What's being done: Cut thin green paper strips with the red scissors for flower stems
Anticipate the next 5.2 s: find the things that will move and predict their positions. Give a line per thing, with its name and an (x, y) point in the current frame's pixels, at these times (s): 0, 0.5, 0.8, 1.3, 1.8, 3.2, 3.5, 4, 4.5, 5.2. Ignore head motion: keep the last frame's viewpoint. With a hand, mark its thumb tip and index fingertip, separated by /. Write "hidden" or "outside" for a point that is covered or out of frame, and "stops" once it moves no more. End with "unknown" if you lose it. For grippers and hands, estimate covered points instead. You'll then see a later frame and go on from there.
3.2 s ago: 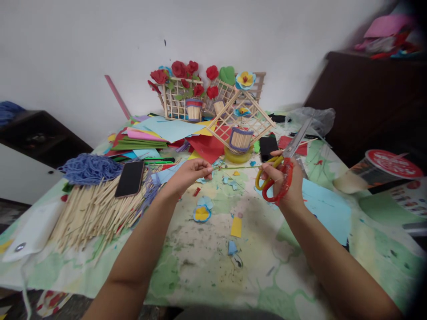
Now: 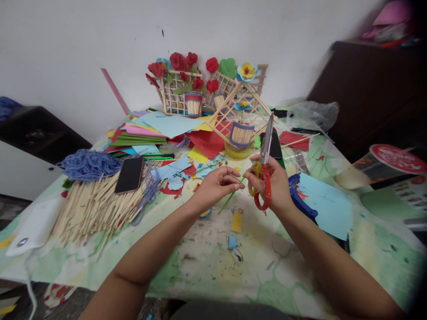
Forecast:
scissors with red and yellow handles: (264, 163) (268, 160) (267, 160) (283, 156) (270, 159) (240, 176) stops
thin green paper strip: (234, 193) (236, 191) (235, 191) (240, 174) (233, 179) (215, 161) stops
left hand: (243, 185)/(238, 177) (244, 186)/(240, 183) (243, 185)/(240, 185) (231, 178)/(232, 177) (221, 167)/(226, 167) (211, 152)/(209, 156) (208, 151)/(206, 155) (210, 154)/(206, 156) (211, 156)/(207, 157) (213, 158)/(207, 154)
right hand: (245, 174)/(252, 161) (248, 171)/(256, 158) (248, 173)/(254, 159) (254, 169)/(265, 155) (248, 170)/(256, 159) (233, 186)/(237, 172) stops

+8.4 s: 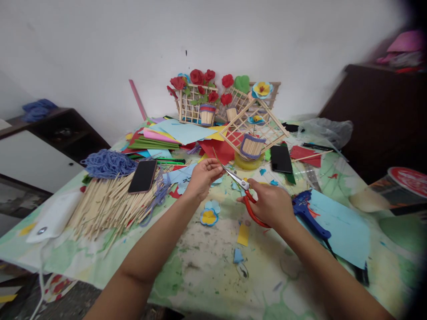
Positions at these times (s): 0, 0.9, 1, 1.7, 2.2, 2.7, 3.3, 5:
scissors with red and yellow handles: (246, 188) (245, 188) (245, 188) (245, 189) (246, 187) (246, 187) (246, 187) (268, 179)
thin green paper strip: (224, 169) (224, 167) (224, 167) (225, 170) (226, 170) (226, 170) (226, 171) (235, 178)
left hand: (225, 167)/(218, 163) (223, 165)/(219, 164) (224, 165)/(219, 165) (225, 165)/(223, 168) (227, 168)/(225, 170) (228, 168)/(227, 170) (225, 164)/(222, 167) (235, 173)/(232, 176)
right hand: (243, 195)/(248, 183) (242, 196)/(247, 186) (241, 196)/(246, 186) (242, 196)/(246, 186) (243, 196)/(247, 184) (243, 196)/(247, 185) (242, 195)/(247, 185) (253, 184)/(258, 170)

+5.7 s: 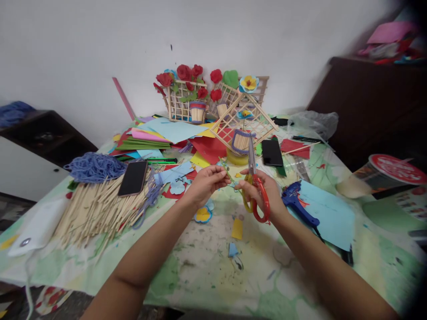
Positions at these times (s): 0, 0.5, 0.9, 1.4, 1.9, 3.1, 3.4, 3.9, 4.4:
scissors with red and yellow handles: (253, 176) (253, 176) (250, 177) (263, 173) (258, 176) (265, 170) (265, 169) (258, 174) (240, 183)
thin green paper strip: (232, 180) (230, 180) (226, 172) (235, 175) (230, 195) (236, 204) (239, 204) (235, 192) (218, 171)
left hand: (230, 172)/(226, 173) (226, 169)/(222, 171) (225, 167)/(221, 169) (221, 166)/(217, 163) (241, 192)/(244, 191) (247, 193)/(244, 194) (246, 198)/(246, 196) (235, 177)/(232, 181) (213, 159)/(210, 161)
right hand: (239, 183)/(242, 174) (241, 185)/(241, 174) (236, 190)/(240, 176) (251, 183)/(250, 172) (250, 189)/(246, 174) (248, 180)/(254, 168) (248, 181)/(253, 168) (242, 182)/(247, 170) (232, 193)/(238, 182)

